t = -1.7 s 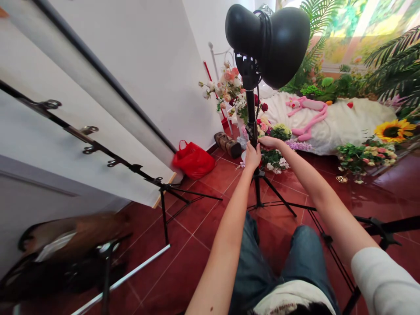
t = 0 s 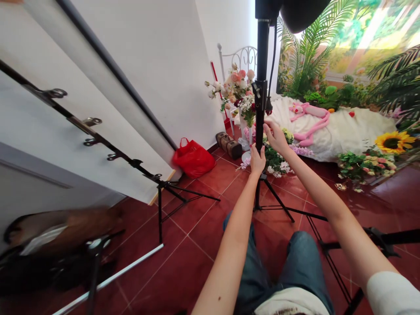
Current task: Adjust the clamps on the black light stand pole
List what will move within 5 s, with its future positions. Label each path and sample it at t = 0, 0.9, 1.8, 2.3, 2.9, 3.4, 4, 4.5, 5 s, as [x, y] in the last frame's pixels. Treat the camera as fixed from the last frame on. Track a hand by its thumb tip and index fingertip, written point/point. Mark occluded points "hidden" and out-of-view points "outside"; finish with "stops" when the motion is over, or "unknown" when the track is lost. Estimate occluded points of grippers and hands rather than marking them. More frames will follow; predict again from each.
black light stand with boxy LED light: [397, 237] [397, 237] [397, 237] [397, 237] [397, 237] [397, 237] [397, 237] [397, 237] outside
black light stand with round reflector lamp: [259, 131] [260, 132] [258, 135] [259, 138] [261, 137] [262, 137] [272, 149] [336, 170] [336, 170]
left hand: [263, 146]/[259, 143] [263, 147]/[259, 143] [263, 146]/[259, 142] [263, 146]/[259, 143] [263, 146]/[259, 144] [263, 146]/[259, 144] [260, 155]/[253, 155] outside outside
right hand: [262, 125]/[259, 125] [274, 142]/[270, 150] [259, 138]/[256, 143] [259, 142]/[262, 137] [266, 140]/[263, 142] [266, 137]/[263, 145] [306, 220]/[301, 218] [418, 290]/[409, 284] outside

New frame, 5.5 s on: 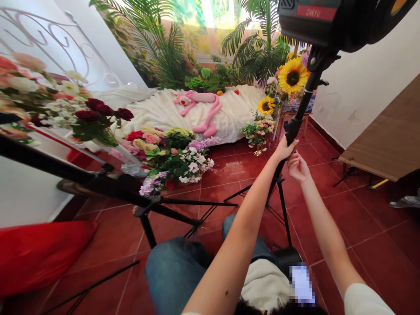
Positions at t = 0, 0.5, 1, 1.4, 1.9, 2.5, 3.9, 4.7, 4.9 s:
black light stand with boxy LED light: [293, 131] [292, 130] [295, 126] [298, 122] [296, 125] [296, 126] [295, 128] [293, 134] [272, 164]
left hand: [300, 139]/[295, 136] [298, 141]/[295, 137] [295, 145]/[293, 139] [299, 138]/[295, 142] [298, 139]/[294, 143] [300, 139]/[294, 144] [300, 140]/[295, 144] [228, 165]/[228, 165] [189, 174]/[189, 174]
right hand: [293, 152]/[292, 156] [298, 148]/[301, 139] [278, 136]/[281, 136] [284, 105]/[290, 109] unknown

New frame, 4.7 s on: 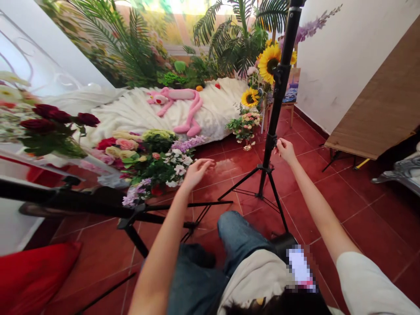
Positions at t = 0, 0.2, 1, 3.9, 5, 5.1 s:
black light stand with boxy LED light: [274, 123] [237, 173] stops
black light stand with round reflector lamp: [69, 199] [69, 199] outside outside [12, 192] [11, 192]
left hand: [213, 162]/[213, 162] [169, 177]/[171, 177] outside [72, 185]/[51, 186] [61, 185]/[47, 195] [61, 185]/[47, 195]
right hand: [275, 140]/[277, 148] [275, 137]/[277, 146] [141, 184]/[156, 187] outside [54, 176]/[75, 184] [53, 176]/[76, 184]

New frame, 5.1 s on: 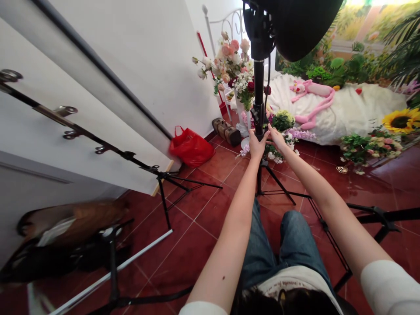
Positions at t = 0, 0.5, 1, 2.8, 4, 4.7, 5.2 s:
black light stand with boxy LED light: [400, 215] [400, 215] [400, 215] [400, 215] outside outside outside
black light stand with round reflector lamp: [259, 124] [259, 124] [260, 127] [261, 138] stops
left hand: [269, 131]/[259, 131] [269, 131]/[259, 132] [267, 133]/[259, 131] [313, 157]/[311, 155] outside outside outside
right hand: [267, 123]/[267, 132] [262, 125]/[265, 128] [265, 124]/[260, 129] [347, 201]/[341, 200] outside outside unknown

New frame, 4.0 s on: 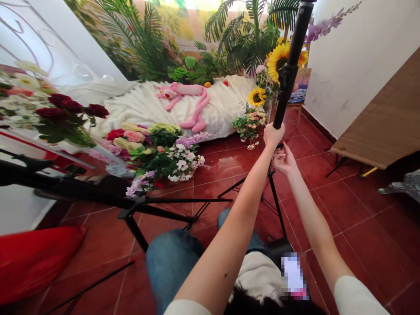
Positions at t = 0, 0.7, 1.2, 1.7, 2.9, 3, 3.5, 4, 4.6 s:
black light stand with boxy LED light: [280, 116] [279, 115] [278, 118] [276, 122] [276, 129] stops
left hand: [283, 123]/[282, 129] [284, 125]/[282, 131] [283, 126]/[281, 130] [284, 139]/[278, 130] [285, 135]/[279, 137] stops

